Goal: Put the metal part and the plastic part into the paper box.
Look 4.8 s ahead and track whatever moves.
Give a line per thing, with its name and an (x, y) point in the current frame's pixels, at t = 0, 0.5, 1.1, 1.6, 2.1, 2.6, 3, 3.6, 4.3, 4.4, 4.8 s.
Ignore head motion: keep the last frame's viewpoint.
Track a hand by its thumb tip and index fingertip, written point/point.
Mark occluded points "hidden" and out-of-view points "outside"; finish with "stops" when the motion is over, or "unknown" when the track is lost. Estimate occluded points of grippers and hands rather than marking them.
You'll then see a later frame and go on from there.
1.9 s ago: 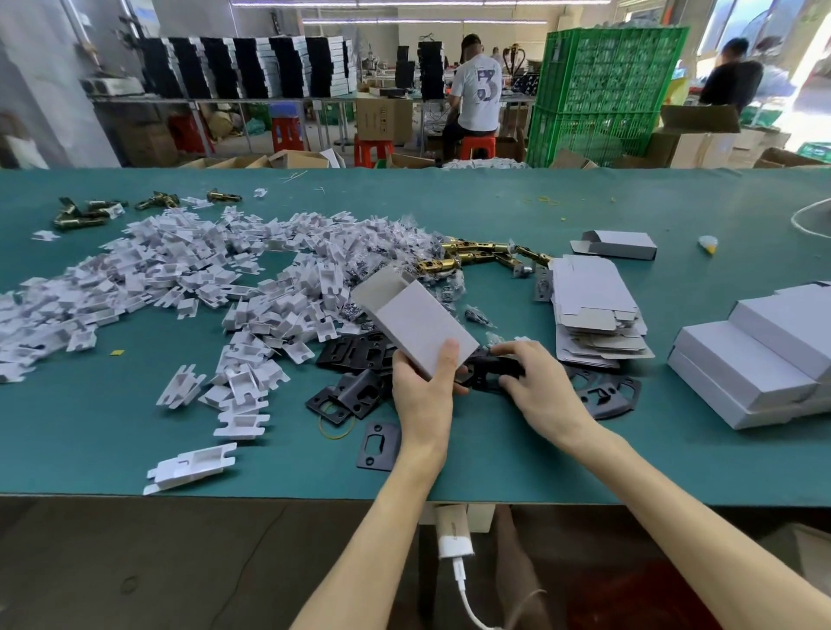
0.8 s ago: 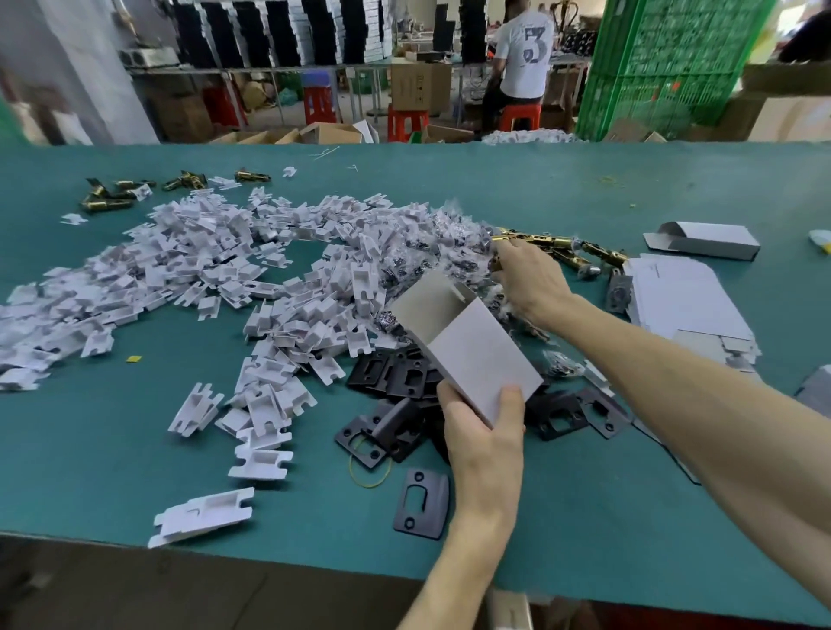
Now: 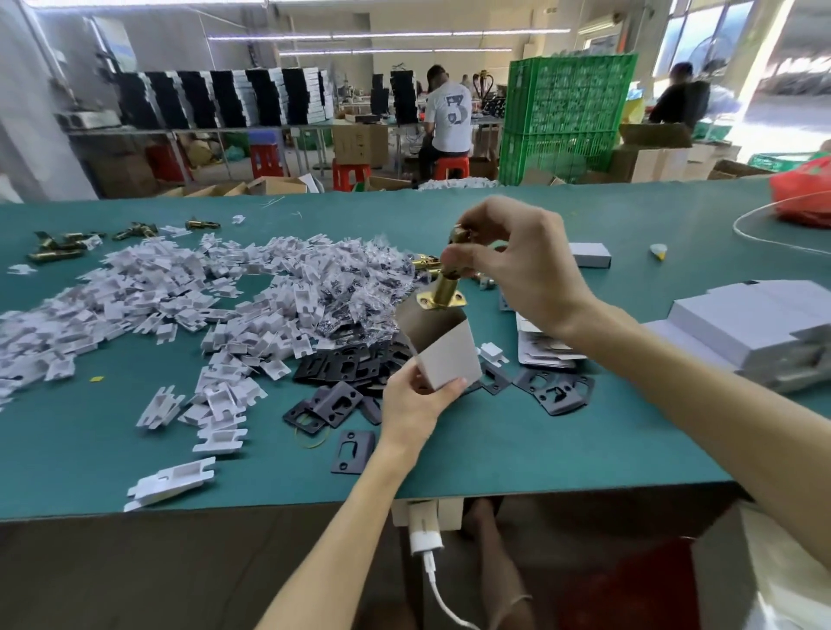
white paper box: (444, 348) (462, 358) (468, 365) (459, 372) (407, 352) (421, 346) (438, 353) (400, 353) (401, 356) (410, 357) (389, 356)
brass door latch: (447, 275) (442, 310) (452, 321) hidden hidden hidden hidden hidden hidden hidden hidden
small clear bag of screws: (443, 328) (443, 328) (443, 328) (443, 328) (443, 328) (447, 330) (452, 332) (461, 337) (457, 339) (462, 359) (462, 359)
left hand: (465, 381)/(448, 363) (480, 394)/(463, 370) (483, 394)/(469, 364) (473, 381)/(459, 361) (410, 347)/(407, 349) (445, 359)/(423, 346) (459, 372)/(438, 344) (409, 346)/(409, 350) (396, 346)/(403, 347) (413, 344)/(410, 348) (397, 348)/(395, 346)
right hand: (440, 258)/(455, 237) (422, 288)/(435, 274) (435, 322)/(450, 304) (445, 302)/(431, 311) (452, 331)/(455, 311) (453, 334)/(450, 329) (478, 335)/(469, 332) (470, 331)/(466, 327) (469, 332)/(465, 326) (476, 343)/(464, 334) (403, 286)/(384, 280)

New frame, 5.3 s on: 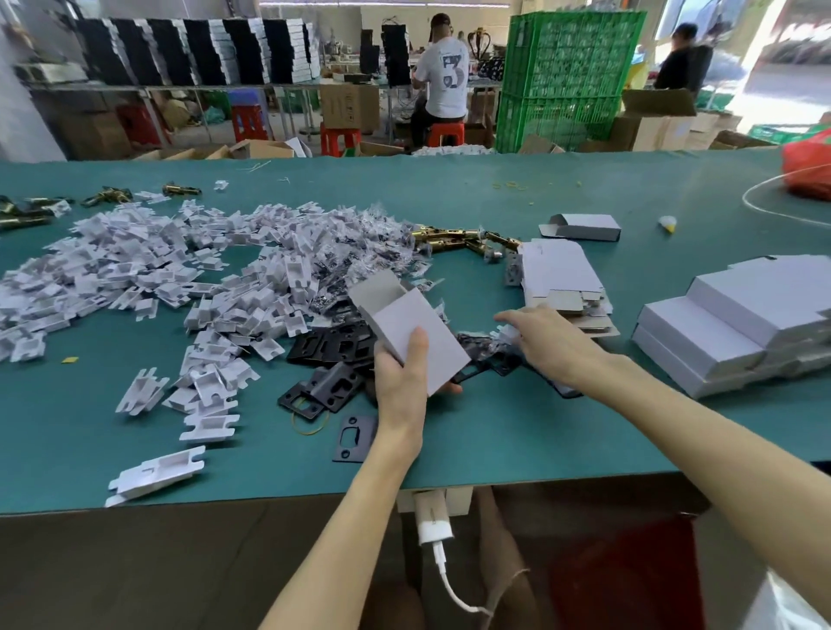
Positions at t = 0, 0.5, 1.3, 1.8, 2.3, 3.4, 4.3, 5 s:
white paper box: (415, 335) (439, 335) (439, 337) (425, 334) (426, 333) (445, 338) (437, 337) (446, 337)
white plastic insert: (508, 334) (496, 275) hidden hidden hidden hidden hidden hidden
black metal strike plate: hidden hidden hidden (479, 348) (484, 355) (440, 255) hidden hidden
small clear bag of screws: (475, 342) (475, 342) (475, 342) (475, 342) (475, 342) (475, 342) (475, 342) (491, 251)
small clear bag of screws: hidden hidden hidden hidden hidden (500, 345) (500, 345) (488, 266)
left hand: (419, 330)/(410, 330) (448, 337)/(438, 335) (447, 337)/(440, 344) (435, 336)/(425, 340) (433, 336)/(425, 341) (458, 344)/(444, 340) (450, 335)/(439, 335) (462, 344)/(445, 337)
right hand: (524, 334)/(500, 314) (492, 279)/(500, 265) (462, 270)/(455, 257) (474, 357)/(480, 331) (490, 334)/(487, 337) (443, 253)/(447, 242) (474, 262)/(462, 266) (492, 272)/(491, 258)

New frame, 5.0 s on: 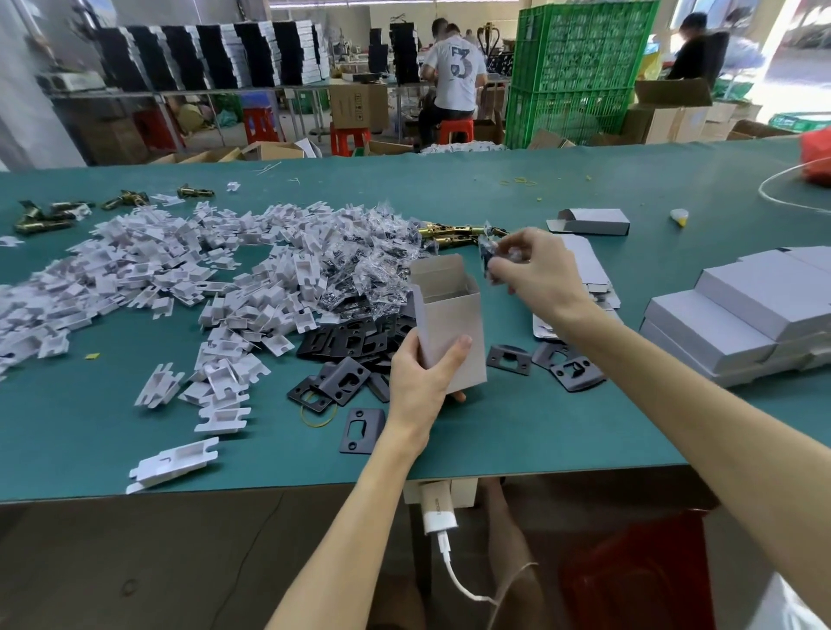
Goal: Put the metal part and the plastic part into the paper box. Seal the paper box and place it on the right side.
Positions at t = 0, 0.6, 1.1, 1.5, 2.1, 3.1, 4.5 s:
white paper box: (451, 331) (446, 330) (449, 335) (452, 338) (451, 333) (440, 336) (471, 359)
small clear bag of screws: (490, 246) (492, 243) (449, 270) (457, 272) hidden hidden hidden
small clear bag of screws: (491, 261) (490, 334) stops
left hand: (466, 339)/(449, 332) (462, 338)/(447, 333) (463, 337)/(450, 334) (465, 339)/(453, 333) (472, 344)/(452, 322) (432, 322)/(420, 300) (451, 329)/(449, 302)
right hand: (495, 267)/(495, 253) (484, 252)/(479, 251) (440, 280)/(441, 274) (442, 283)/(442, 277) (448, 293)/(448, 291) (461, 313)/(455, 288) (488, 343)/(487, 323)

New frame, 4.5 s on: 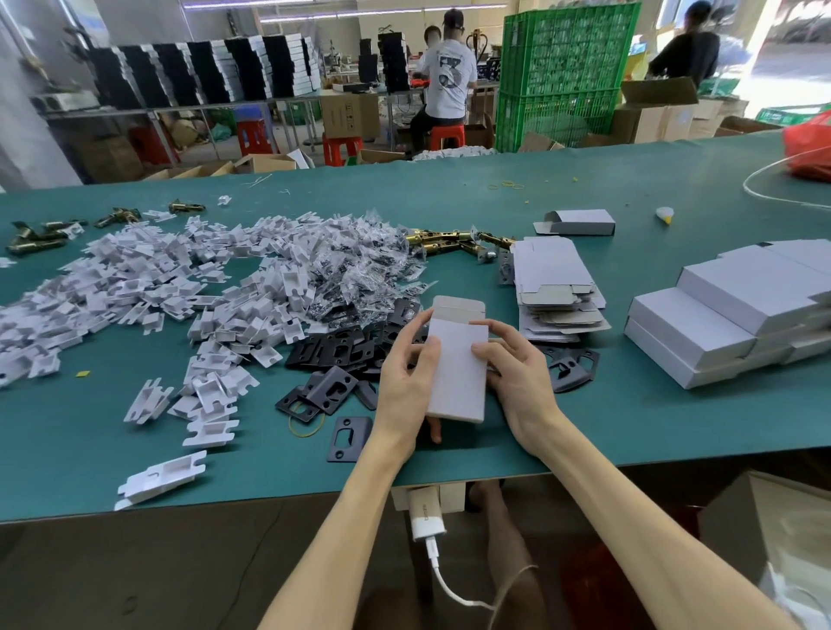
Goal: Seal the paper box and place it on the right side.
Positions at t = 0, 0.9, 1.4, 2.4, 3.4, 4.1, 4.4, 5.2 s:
white paper box: (456, 364) (465, 387) (421, 361) (459, 356) (450, 351) (454, 373) (589, 279) (686, 295)
left hand: (434, 335)/(431, 308) (438, 341)/(449, 336) (385, 336)/(373, 315) (411, 334)/(420, 326) (418, 351)/(407, 320) (433, 342)/(437, 329) (424, 341)/(446, 338) (428, 350)/(453, 352)
right hand: (472, 347)/(471, 328) (466, 341)/(459, 338) (436, 364)/(434, 345) (492, 324)/(480, 347) (431, 376)/(490, 311) (443, 397)/(442, 329) (578, 294)/(600, 268) (657, 310)/(686, 271)

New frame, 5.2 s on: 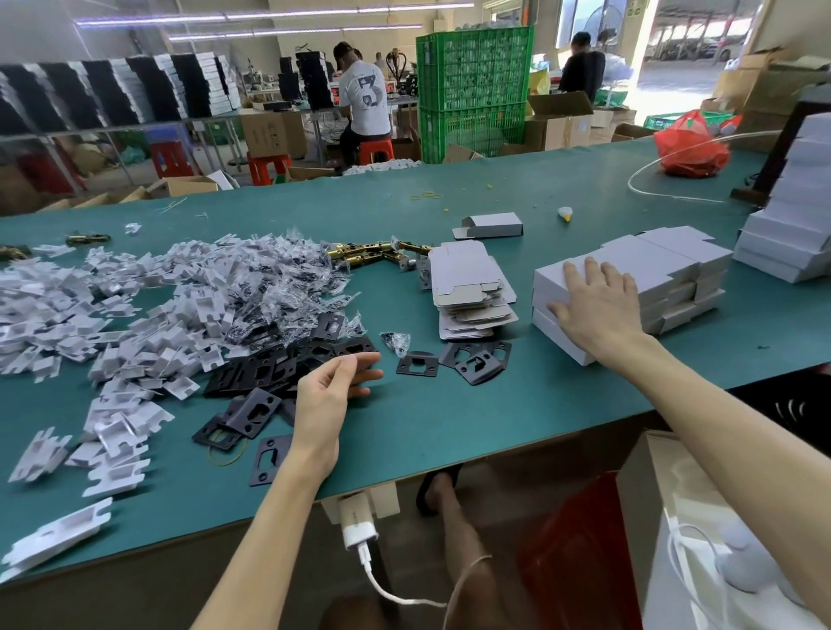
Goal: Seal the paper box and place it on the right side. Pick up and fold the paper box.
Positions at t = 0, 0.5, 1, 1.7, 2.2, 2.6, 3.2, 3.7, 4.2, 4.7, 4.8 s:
white folding box blank: (465, 270) (465, 270) (465, 270) (465, 270) (465, 270) (456, 260) (441, 239) (339, 364) (346, 357) (313, 355) (309, 355)
left hand: (348, 359)/(374, 359) (351, 360)/(377, 365) (351, 360)/(375, 366) (354, 360)/(378, 370) (356, 359)/(377, 369) (356, 360)/(377, 369) (353, 360)/(376, 368) (308, 343)/(344, 344) (320, 329)/(358, 340) (275, 339)/(294, 344) (271, 340)/(291, 345)
right hand: (553, 299)/(573, 262) (488, 299)/(504, 258) (431, 311)/(452, 295) (413, 274)/(420, 259) (428, 274)/(424, 265) (447, 289)/(462, 254) (479, 253)/(464, 255) (377, 360)/(368, 352) (381, 359)/(368, 353) (365, 353)/(353, 358) (370, 359)/(360, 356)

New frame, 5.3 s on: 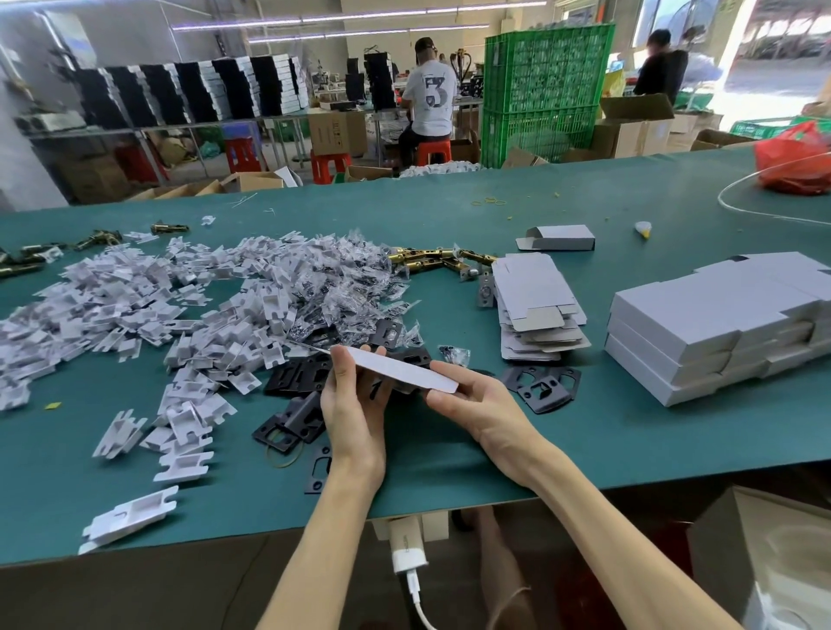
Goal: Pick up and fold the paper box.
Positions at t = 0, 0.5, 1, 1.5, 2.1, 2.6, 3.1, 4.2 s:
white folding box blank: (390, 368) (387, 370) (390, 379) (381, 380) (408, 374) (423, 391) (434, 404) (440, 416)
left hand: (342, 346)/(368, 350) (341, 348)/(367, 359) (354, 346)/(369, 359) (376, 346)/(344, 358) (384, 360)/(404, 365) (400, 356)/(404, 336) (401, 357)/(414, 367) (421, 367)/(409, 341)
right hand: (430, 397)/(427, 366) (439, 377)/(427, 376) (428, 405)/(429, 367) (415, 422)/(408, 369) (439, 375)/(435, 372) (435, 374)/(443, 340) (442, 374)/(443, 350) (443, 375)/(447, 364)

